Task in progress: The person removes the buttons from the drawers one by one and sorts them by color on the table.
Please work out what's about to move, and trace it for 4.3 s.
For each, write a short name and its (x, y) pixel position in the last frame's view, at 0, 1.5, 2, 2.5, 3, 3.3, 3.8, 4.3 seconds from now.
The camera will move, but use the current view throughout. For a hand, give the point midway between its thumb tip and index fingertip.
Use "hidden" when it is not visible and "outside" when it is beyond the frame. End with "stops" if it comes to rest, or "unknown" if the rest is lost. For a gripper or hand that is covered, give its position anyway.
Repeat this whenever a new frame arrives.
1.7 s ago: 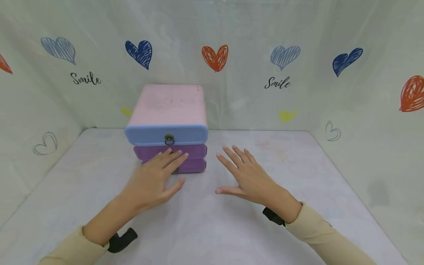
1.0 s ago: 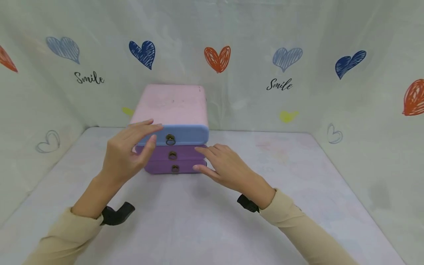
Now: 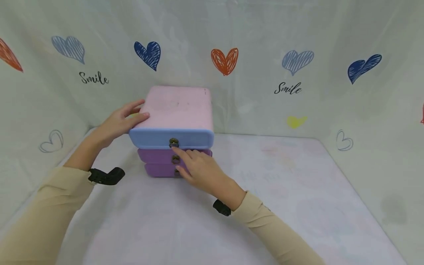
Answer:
light blue drawer: (172, 139) (171, 141) (170, 148) (168, 157) (167, 161) (166, 164) (166, 167) (166, 169)
right hand: (172, 158) (171, 156) (170, 166) (167, 180) (166, 188) (165, 194) (165, 202) (163, 211)

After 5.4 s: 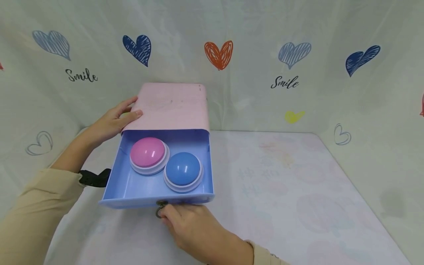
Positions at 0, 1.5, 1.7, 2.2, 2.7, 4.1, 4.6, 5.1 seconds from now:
blue dome button: (183, 172) (183, 172) (183, 172) (182, 172) (180, 169) (240, 150) (244, 155) (242, 159)
right hand: (158, 221) (184, 172) (177, 177) (172, 179) (170, 175) (231, 151) (238, 155) (237, 157)

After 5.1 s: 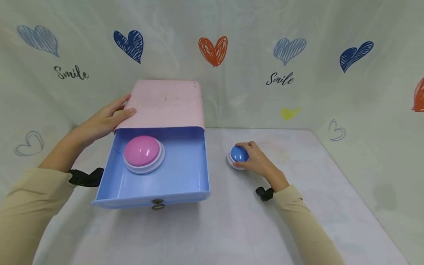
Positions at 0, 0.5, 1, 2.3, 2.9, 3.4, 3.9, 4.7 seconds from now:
right hand: (234, 155) (232, 153) (233, 153) (227, 140) (197, 136) (161, 143) (132, 162) (125, 167)

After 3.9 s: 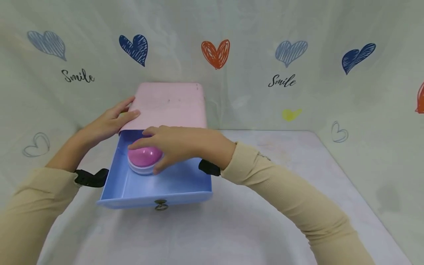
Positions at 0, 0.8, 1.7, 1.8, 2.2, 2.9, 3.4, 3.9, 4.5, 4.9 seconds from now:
pink dome button: (146, 157) (144, 158) (151, 138) (158, 135) (186, 128) (238, 125) (260, 138) (269, 145) (269, 154) (270, 156)
right hand: (137, 163) (129, 167) (135, 145) (142, 143) (170, 136) (229, 130) (253, 141) (262, 147) (265, 154) (264, 155)

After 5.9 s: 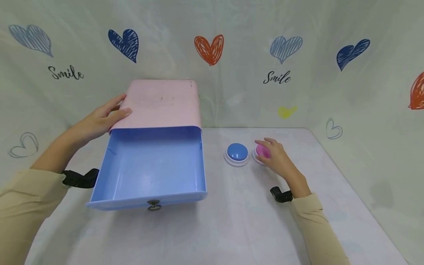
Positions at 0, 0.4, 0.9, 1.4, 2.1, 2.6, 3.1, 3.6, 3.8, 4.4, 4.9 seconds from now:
light blue drawer: (152, 172) (152, 172) (152, 172) (152, 172) (152, 172) (152, 172) (152, 171) (153, 171) (152, 171) (151, 167) (152, 154)
right hand: (256, 150) (247, 155) (227, 188) (179, 230) (163, 218) (161, 219) (154, 221) (153, 217) (153, 219) (149, 211) (148, 180)

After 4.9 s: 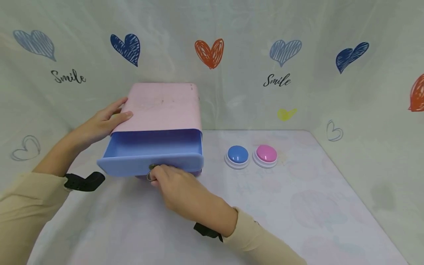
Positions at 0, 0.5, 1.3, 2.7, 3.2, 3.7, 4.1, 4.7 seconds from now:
light blue drawer: (153, 157) (154, 146) (156, 138) stops
right hand: (149, 182) (151, 164) (152, 152) (160, 169) (161, 170) (161, 169) (162, 174) (162, 184)

